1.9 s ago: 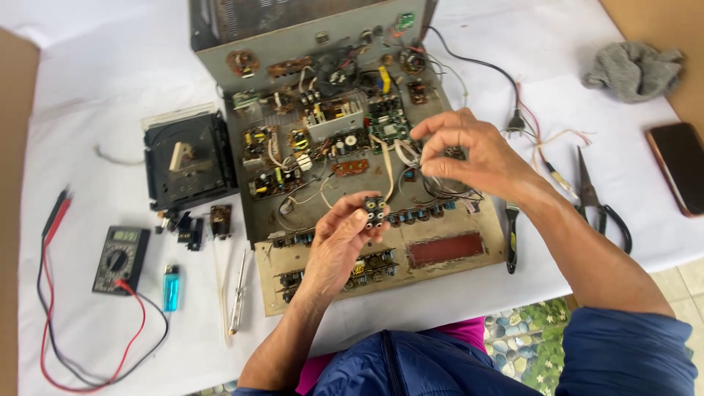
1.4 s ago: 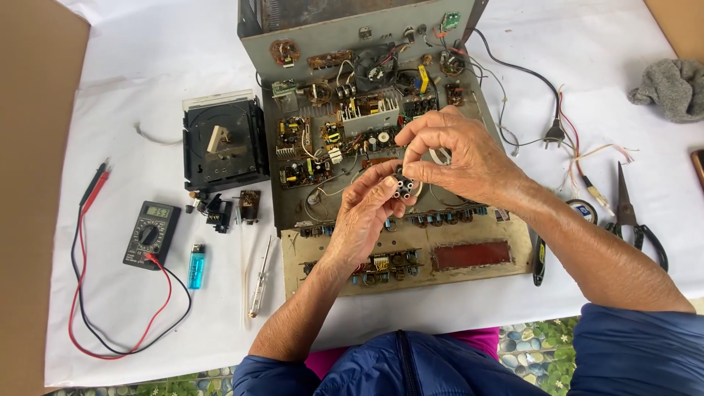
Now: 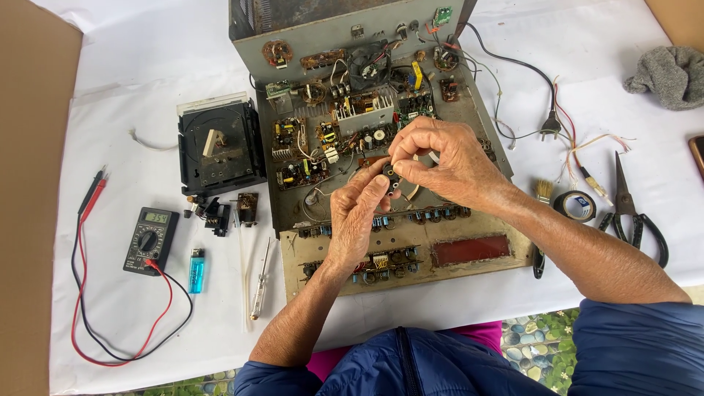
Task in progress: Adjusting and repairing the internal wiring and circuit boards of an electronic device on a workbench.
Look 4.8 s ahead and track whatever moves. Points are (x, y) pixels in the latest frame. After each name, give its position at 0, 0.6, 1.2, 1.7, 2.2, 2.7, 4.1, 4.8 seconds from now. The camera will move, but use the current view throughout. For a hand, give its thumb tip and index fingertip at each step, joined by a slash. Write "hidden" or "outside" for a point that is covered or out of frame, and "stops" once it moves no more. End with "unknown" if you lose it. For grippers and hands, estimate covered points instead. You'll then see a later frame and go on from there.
left hand: (388, 174)/(389, 165) (374, 186)/(385, 163) (381, 184)/(387, 162) (389, 190)/(389, 165) (393, 193)/(383, 161) (396, 195)/(387, 164) (386, 193)/(383, 171) (383, 202)/(386, 183)
right hand: (393, 165)/(391, 168) (390, 168)/(384, 162) (399, 166)/(398, 169) (400, 166)/(400, 174) (395, 172)/(395, 171) (398, 174)/(398, 175) stops

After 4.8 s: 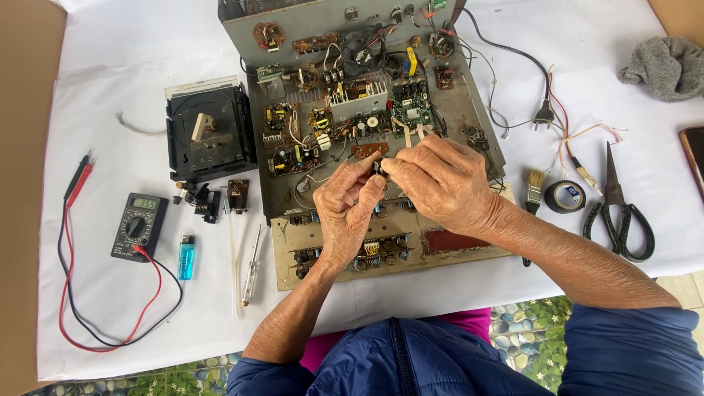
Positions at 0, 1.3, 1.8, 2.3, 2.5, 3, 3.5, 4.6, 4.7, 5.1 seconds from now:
black RCA jack block: (378, 168) (381, 184) (385, 186) (391, 189) (392, 190) (391, 191) (398, 189) (391, 184) (392, 184) (384, 190)
left hand: (377, 188)/(380, 169) (371, 176)/(386, 161) (375, 179)/(390, 168) (382, 189)/(393, 177) (381, 190)/(393, 178) (393, 193)/(394, 177) (389, 192)/(395, 179) (391, 198)/(379, 162) (377, 198)/(384, 164) (391, 198)/(375, 164)
right hand: (392, 163)/(393, 166) (384, 171)/(382, 165) (388, 174)/(386, 165) (393, 177)/(390, 164) (396, 178)/(390, 166) (396, 179)/(381, 170) (413, 167)/(404, 166) (441, 143)/(436, 131) (425, 162)/(416, 147) (386, 196)/(387, 175)

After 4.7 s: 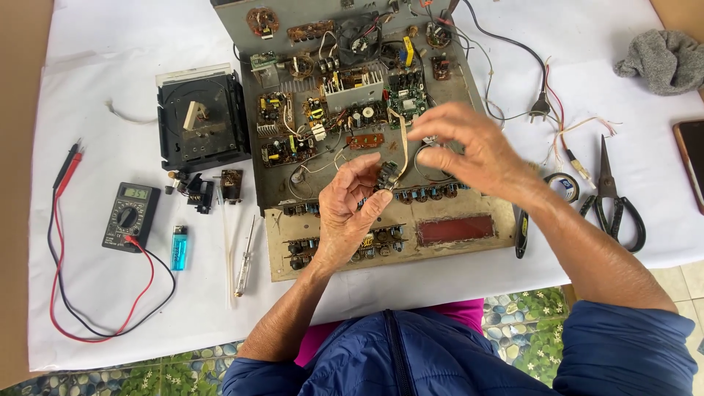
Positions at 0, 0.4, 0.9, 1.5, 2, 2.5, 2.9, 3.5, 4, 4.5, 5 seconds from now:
black RCA jack block: (386, 176) (378, 182) (307, 144) (296, 86) (302, 94) (305, 85) (305, 85) (304, 91) stops
small cream plastic piece: hidden hidden (497, 191) (525, 213) (511, 214) (509, 216) (509, 217) (507, 217) (507, 219) hidden hidden
left hand: (371, 190)/(378, 156) (385, 191)/(370, 156) (314, 156)/(302, 126) (291, 91)/(292, 79) (297, 92)/(303, 87) (297, 86)/(296, 86) (297, 86)/(296, 88) (295, 100)/(298, 96) (203, 241)/(208, 225) (289, 245)/(291, 238) (236, 247)/(231, 240)
right hand: (419, 154)/(411, 139) (380, 188)/(382, 167) (459, 176)/(456, 170) (499, 190)/(501, 190) (486, 192)/(490, 192) stops

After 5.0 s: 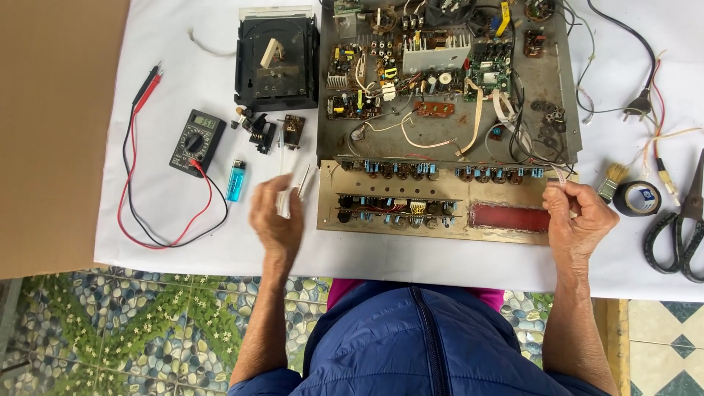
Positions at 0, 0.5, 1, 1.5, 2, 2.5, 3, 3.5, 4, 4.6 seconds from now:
clear-handled tester screwdriver: (301, 185) (301, 185) (301, 185) (301, 185) (297, 197) (300, 175) (546, 188) (541, 228) (568, 212) (570, 118)
translucent glue sticks: (286, 168) (286, 168) (239, 194) (267, 196) (294, 202) stops
small cream plastic piece: hidden hidden hidden hidden hidden hidden (566, 227) hidden hidden (457, 80)
left hand: (292, 187)/(288, 179) (283, 188)/(269, 186) (242, 190)/(241, 192) (268, 194)/(266, 198) (299, 201)/(287, 199) (290, 181)/(284, 169) (505, 219)/(499, 178) (530, 226)/(525, 189) (520, 238)/(527, 220) (449, 72)/(452, 76)
right hand: (552, 186)/(555, 185) (551, 185)/(549, 186) (550, 185)/(551, 185) (547, 185)/(548, 184) (535, 189)/(538, 189) (536, 195)/(537, 196) (540, 203)/(542, 200) (511, 255)/(532, 229) (551, 229)/(560, 223) (564, 129)/(567, 118)

